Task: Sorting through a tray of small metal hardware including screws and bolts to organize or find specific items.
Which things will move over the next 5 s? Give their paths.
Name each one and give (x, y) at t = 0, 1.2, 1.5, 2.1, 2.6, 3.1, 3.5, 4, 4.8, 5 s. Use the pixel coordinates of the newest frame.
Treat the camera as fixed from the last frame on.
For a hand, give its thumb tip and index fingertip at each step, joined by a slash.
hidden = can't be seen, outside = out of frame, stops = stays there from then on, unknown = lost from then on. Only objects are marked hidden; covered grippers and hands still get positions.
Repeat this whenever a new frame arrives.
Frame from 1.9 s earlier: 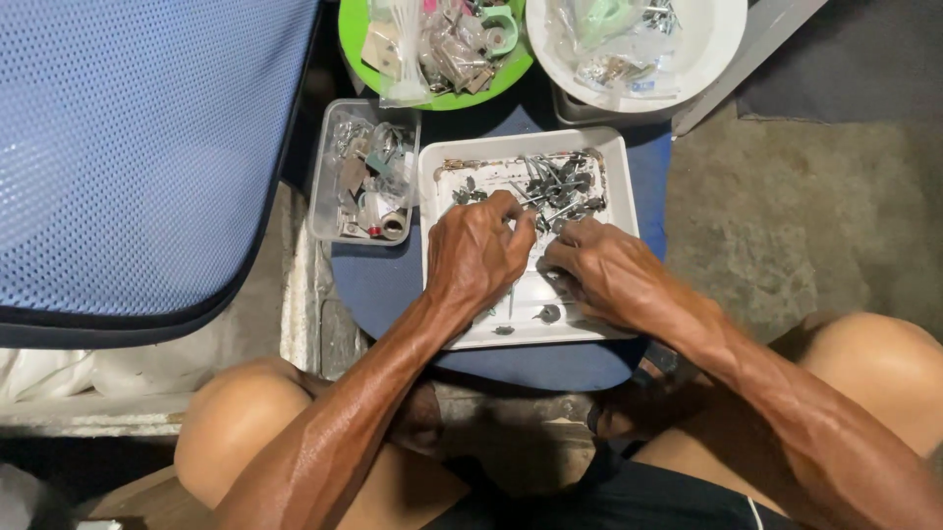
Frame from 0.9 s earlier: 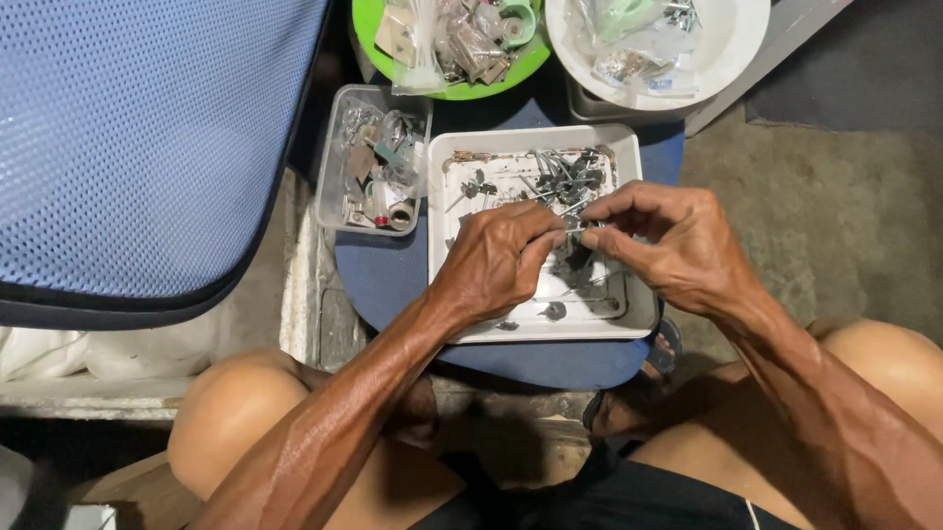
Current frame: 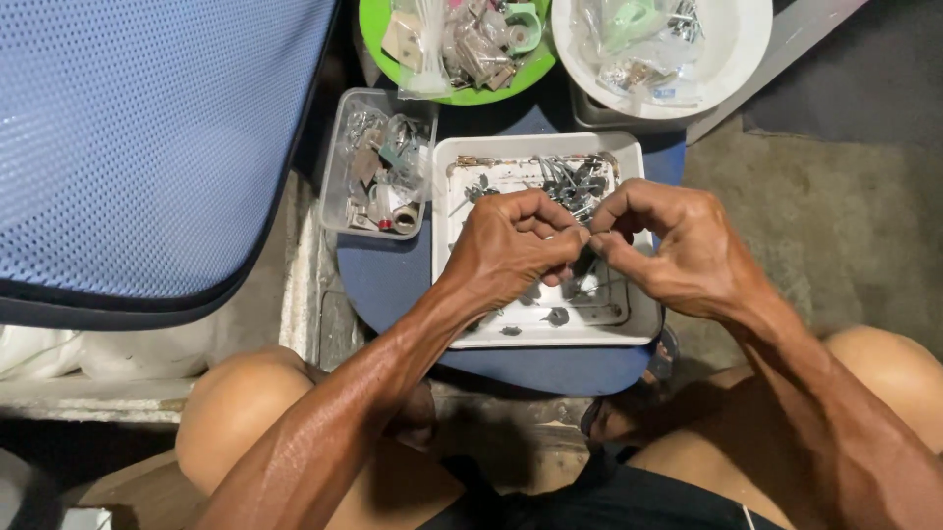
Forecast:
metal roofing nail: hidden (582, 238) (585, 235) (590, 231) (607, 238) hidden hidden hidden hidden hidden
metal roofing nail: hidden hidden hidden hidden hidden hidden (598, 221) (577, 236) (579, 252) hidden
left hand: (585, 243)/(576, 237) (564, 252)/(567, 252) (556, 247)/(556, 245) (597, 243)/(584, 216) (566, 220)/(550, 212) (545, 215)/(549, 224) (569, 235)/(586, 218) (560, 241)/(570, 239) (550, 241)/(538, 232) (538, 216)/(538, 226)
right hand: (602, 238)/(596, 233) (595, 243)/(591, 228) (608, 239)/(595, 222) (602, 226)/(607, 224) (627, 237)/(624, 243) (588, 232)/(600, 214) (627, 239)/(612, 232) (591, 242)/(585, 229) (598, 264)/(593, 257) (605, 223)/(602, 215)

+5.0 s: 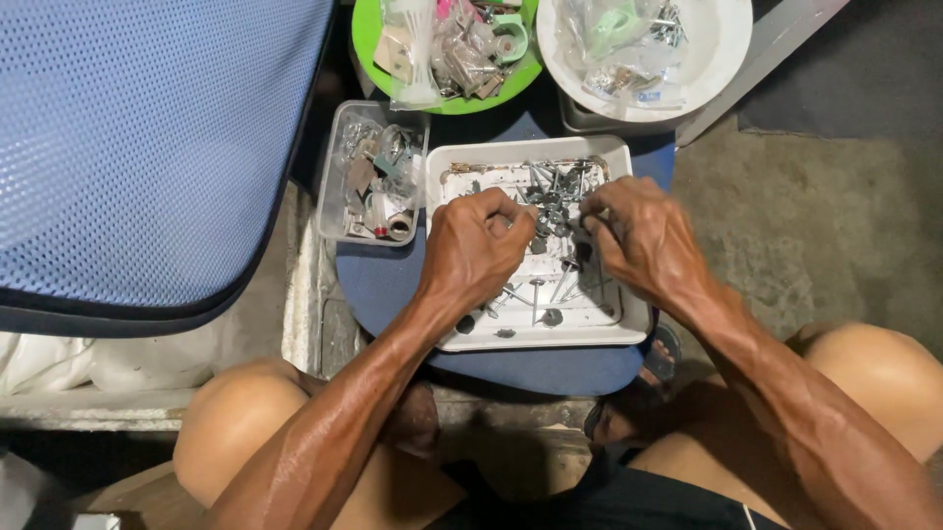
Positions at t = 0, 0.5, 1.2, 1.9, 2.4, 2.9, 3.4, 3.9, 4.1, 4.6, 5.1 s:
metal roofing nail: hidden hidden (574, 222) (548, 272) (549, 237) hidden hidden hidden hidden hidden hidden
metal roofing nail: hidden hidden hidden hidden hidden hidden (575, 216) (570, 236) (570, 204) (577, 254) (552, 227)
left hand: (524, 221)/(526, 231) (531, 223)/(532, 233) (543, 225)/(557, 224) (537, 269)/(548, 275) (540, 240)/(542, 225) (523, 223)/(528, 229) (517, 225)/(527, 225) (540, 231)/(571, 197) (534, 226)/(550, 223) (544, 261)/(554, 260) (549, 225)/(548, 213)
right hand: (594, 226)/(590, 219) (582, 236)/(588, 211) (597, 223)/(590, 205) (554, 280)/(552, 280) (557, 241)/(563, 235) (585, 211)/(563, 190) (591, 222)/(587, 218) (576, 233)/(572, 226) (591, 221)/(577, 202) (571, 267)/(567, 255) (557, 237)/(552, 225)

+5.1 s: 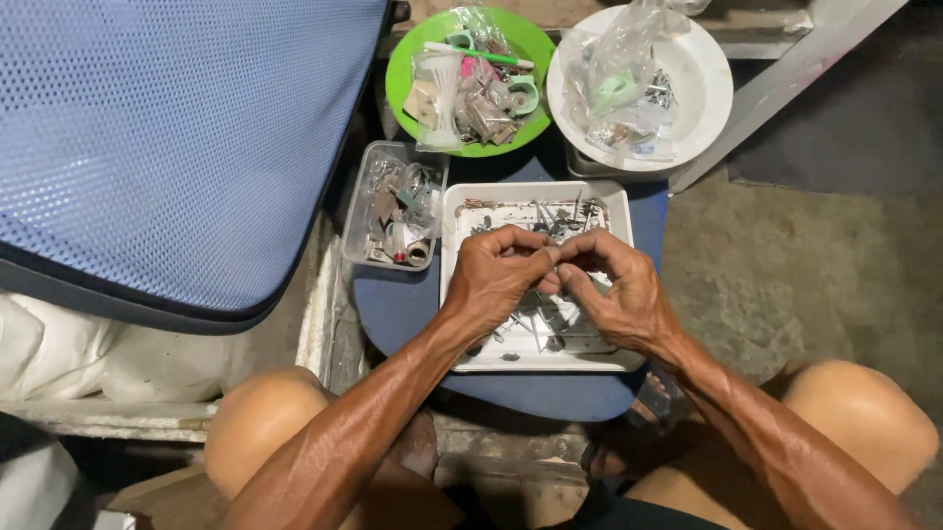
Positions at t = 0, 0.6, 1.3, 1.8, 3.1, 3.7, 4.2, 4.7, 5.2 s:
metal roofing nail: (557, 258) (577, 252) hidden hidden hidden hidden hidden hidden hidden
left hand: (555, 256)/(553, 245) (533, 241)/(524, 228) (530, 257)/(535, 258) (539, 270)/(551, 262) (546, 270)/(539, 270) (536, 257)/(533, 267) (539, 259)/(541, 252) (548, 258)/(566, 246) (549, 269)/(555, 271)
right hand: (561, 266)/(557, 255) (597, 262)/(593, 256) (557, 287)/(553, 270) (582, 269)/(575, 262) (583, 266)/(574, 257) (582, 240)/(575, 225) (583, 233)/(582, 216) (576, 251)/(567, 239) (574, 271)/(568, 251)

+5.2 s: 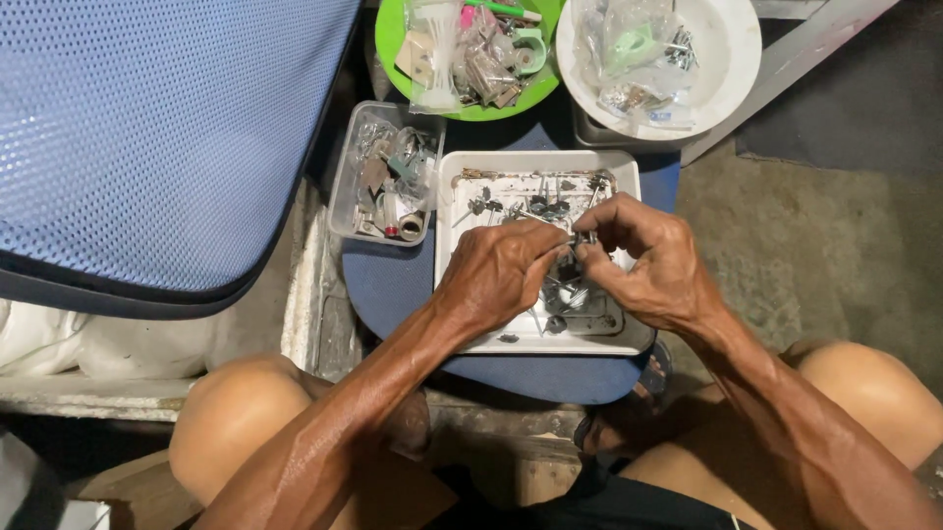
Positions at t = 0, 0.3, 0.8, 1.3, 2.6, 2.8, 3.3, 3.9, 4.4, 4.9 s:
metal roofing nail: hidden hidden hidden hidden (578, 214) (574, 221) (568, 233) (574, 229) (603, 223) hidden
left hand: (558, 249)/(565, 250) (583, 232)/(576, 206) (560, 227)/(546, 231) (540, 215)/(541, 225) (551, 233)/(567, 222) (549, 237)/(562, 233) (553, 245)/(539, 217) (568, 238)/(556, 222) (537, 216)/(527, 205) (534, 214)/(540, 232)
right hand: (585, 251)/(579, 229) (581, 230)/(580, 210) (586, 229)/(593, 217) (574, 223)/(574, 213) (594, 229)/(582, 210) (589, 232)/(580, 204) (582, 249)/(578, 231) (571, 237)/(580, 222) (618, 231)/(617, 213) (558, 219)/(550, 193)

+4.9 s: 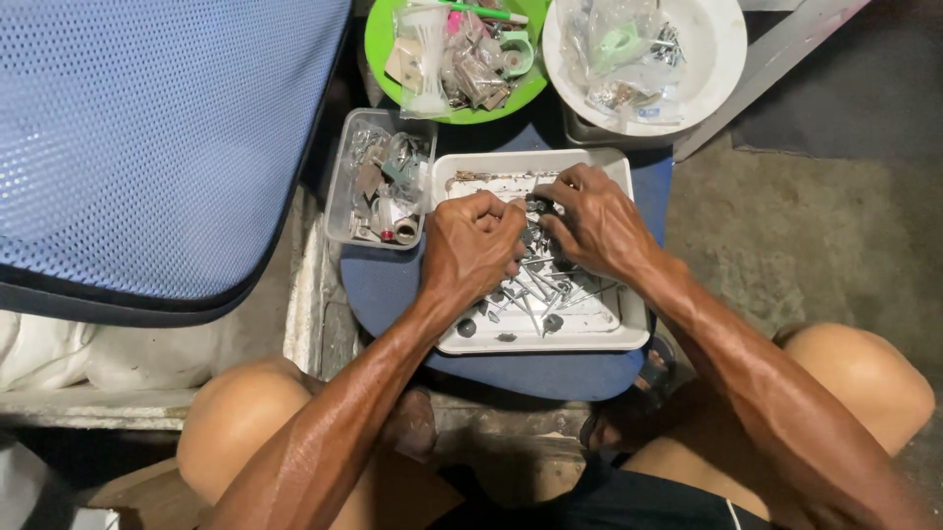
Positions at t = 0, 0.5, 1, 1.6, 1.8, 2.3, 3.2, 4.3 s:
left hand: (522, 214)/(530, 232) (529, 240)/(540, 219) (532, 249)/(533, 257) (561, 255)/(558, 209) (557, 250)/(564, 226) (513, 198)/(512, 219) (535, 222)/(547, 213) (560, 232)/(561, 218)
right hand: (550, 218)/(541, 193) (567, 225)/(559, 208) (580, 245)/(569, 225) (561, 238)/(566, 232) (568, 238)/(568, 232) (551, 238)/(554, 233) (571, 204)/(563, 206) (553, 232)/(558, 226)

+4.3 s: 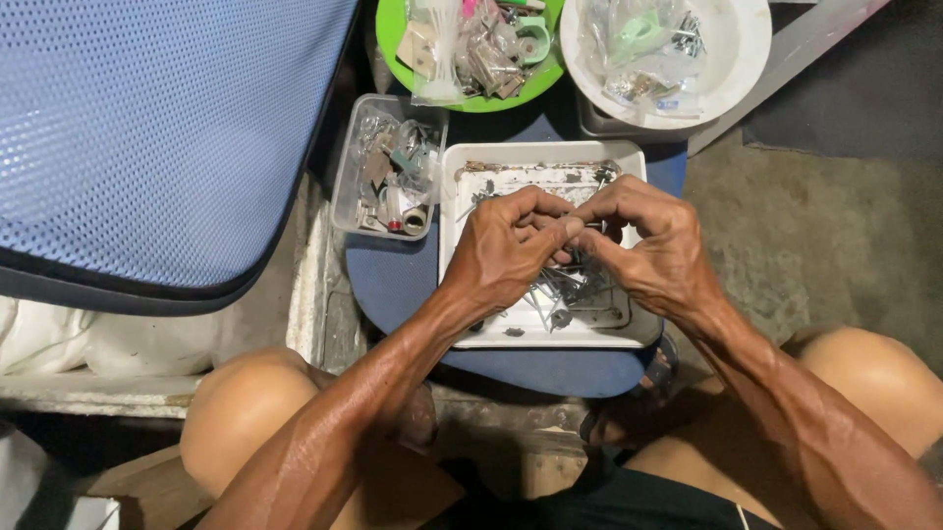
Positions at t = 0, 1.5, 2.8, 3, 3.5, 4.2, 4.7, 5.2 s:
metal roofing nail: hidden hidden hidden hidden (589, 223) (584, 232) (588, 220) (581, 260)
left hand: (576, 226)/(577, 212) (544, 235)/(548, 234) (522, 205)/(532, 197) (528, 214)/(540, 206) (550, 223)/(563, 218) (556, 231)/(564, 230) (584, 229)/(582, 213) (543, 191)/(536, 185)
right hand: (569, 227)/(574, 220) (581, 245)/(591, 231) (553, 255)/(555, 244) (546, 255)/(545, 244) (601, 229)/(593, 210) (601, 239)/(594, 222) (578, 222)/(587, 214) (588, 266)/(590, 264)

